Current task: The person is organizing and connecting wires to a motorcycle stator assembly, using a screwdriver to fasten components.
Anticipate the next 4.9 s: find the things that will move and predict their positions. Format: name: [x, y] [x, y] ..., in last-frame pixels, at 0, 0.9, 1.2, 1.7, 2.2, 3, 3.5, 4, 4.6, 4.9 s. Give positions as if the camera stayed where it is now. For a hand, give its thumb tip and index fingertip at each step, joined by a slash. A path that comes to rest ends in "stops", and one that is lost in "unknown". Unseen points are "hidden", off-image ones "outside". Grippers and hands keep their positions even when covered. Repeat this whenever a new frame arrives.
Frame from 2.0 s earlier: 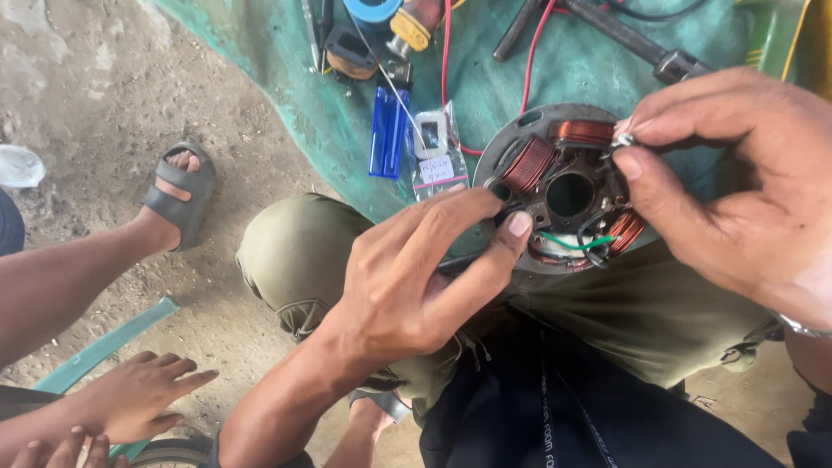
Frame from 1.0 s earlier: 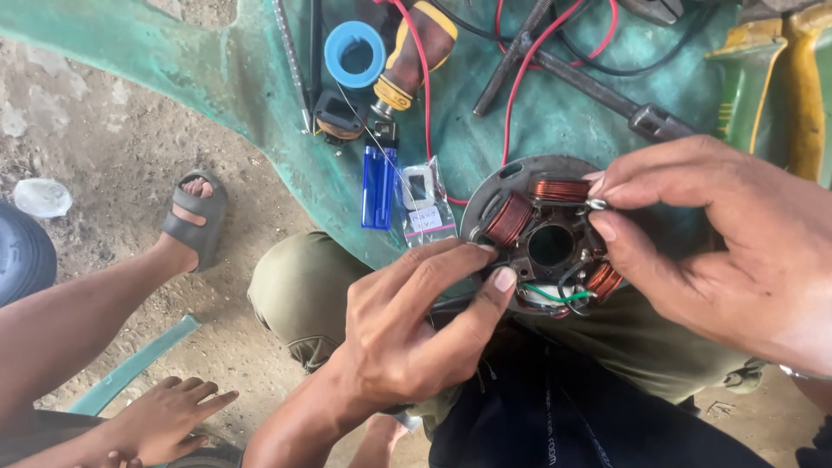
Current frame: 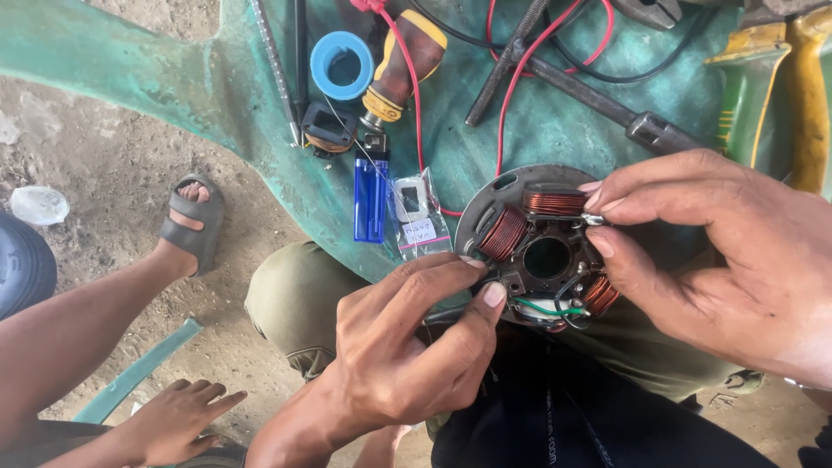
small silver screw: [593, 220] [591, 219] [593, 216] [601, 206] [668, 167] hidden hidden hidden hidden hidden
short green wire: [550, 312] [550, 312] [550, 312] [550, 312] [550, 312] [546, 308] [551, 298] [543, 283] [548, 286] [549, 275]
left hand: [488, 290]/[481, 306] [494, 287]/[491, 300] [492, 289]/[490, 294] [490, 297]/[483, 306] [488, 303]/[489, 309] [484, 307]/[501, 304] [494, 300]/[500, 301] [491, 292]/[496, 300] [499, 289]/[498, 297] [498, 289]/[499, 302]
right hand: [594, 235]/[606, 203] [590, 235]/[607, 202] [592, 232]/[610, 202] [600, 216]/[623, 197] [672, 180]/[696, 158] [560, 296]/[578, 290] [545, 300]/[549, 282] [530, 278]/[537, 260] [547, 280]/[580, 264] [560, 285]/[565, 263]

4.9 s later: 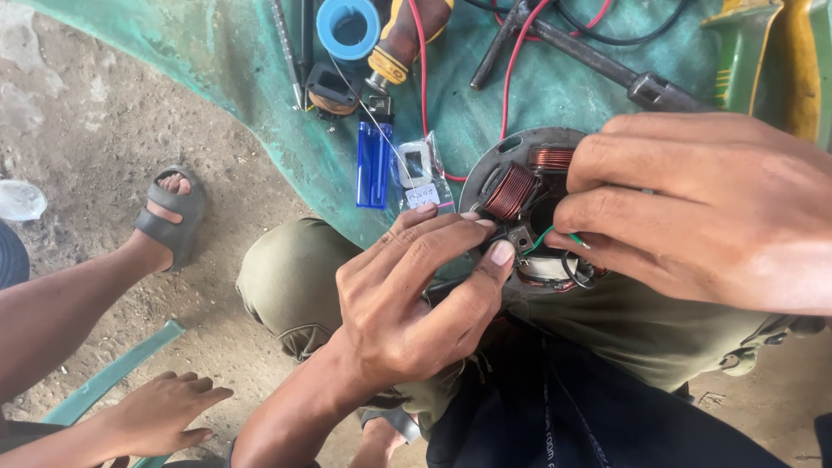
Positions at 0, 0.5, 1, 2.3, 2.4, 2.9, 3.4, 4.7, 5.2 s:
small silver screw: hidden hidden hidden hidden hidden hidden hidden [549, 217] [529, 262]
left hand: [497, 247]/[498, 261] [492, 251]/[499, 266] [501, 249]/[496, 268] [500, 248]/[496, 255] [498, 247]/[498, 250] [502, 244]/[499, 251] [503, 249]/[497, 261] [481, 258]/[503, 266] [499, 262]/[500, 273]
right hand: [558, 243]/[563, 222] [566, 235]/[563, 228] [565, 227]/[559, 227] [560, 243]/[532, 232] [555, 242]/[530, 232] [549, 240]/[529, 228] [570, 227]/[558, 211] [554, 214]/[574, 200] [539, 255]/[542, 246]

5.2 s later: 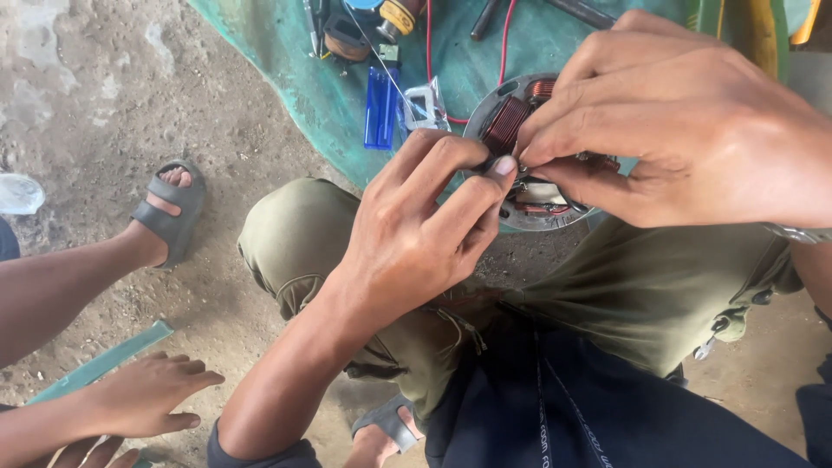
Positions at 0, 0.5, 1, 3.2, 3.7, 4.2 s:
perforated metal tweezers: [312, 26] [312, 26] [312, 26] hidden [564, 56] [592, 117]
left hand: [495, 171]/[496, 179] [499, 187]/[497, 175] [505, 186]/[495, 172] stops

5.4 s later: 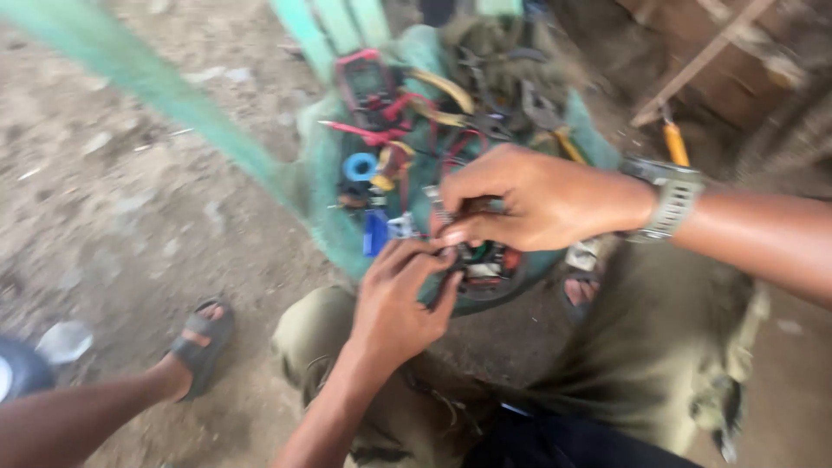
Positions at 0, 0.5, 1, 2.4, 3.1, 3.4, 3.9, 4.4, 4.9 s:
perforated metal tweezers: [438, 211] [451, 204] [476, 198] [461, 203] [462, 210] [470, 208] [461, 215] [470, 201] [465, 197]
left hand: [458, 269]/[449, 263] [462, 262]/[453, 254] [462, 262]/[453, 252] [458, 256]/[449, 265] [450, 238]/[436, 214] [491, 221]/[455, 223] [461, 234]/[444, 209] [364, 162]/[353, 163] [394, 148]/[379, 120]
right hand: [444, 239]/[467, 235] [456, 222]/[454, 233] [471, 228]/[450, 213] [449, 230]/[469, 222] [473, 207]/[486, 220] [507, 207]/[497, 216] [450, 224]/[498, 212] [444, 234]/[467, 215] [443, 233]/[468, 215]

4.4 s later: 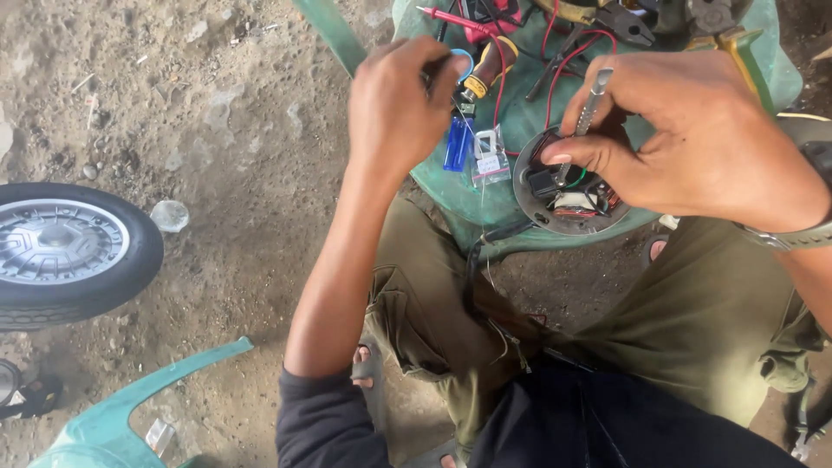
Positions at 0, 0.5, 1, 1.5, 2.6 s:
perforated metal tweezers: [585, 120] [581, 113] [584, 103] [583, 109] hidden
yellow and brown screwdriver: [489, 68] [489, 68] [472, 78] [541, 52] [621, 37]
left hand: [462, 60]/[448, 62] [492, 57]/[484, 18] [454, 116]/[459, 31] [534, 10]/[426, 74] [638, 106]/outside
right hand: [542, 156]/[577, 136] [542, 154]/[577, 137] [537, 147]/[598, 132] [542, 158]/[596, 133] [552, 156]/[566, 118]

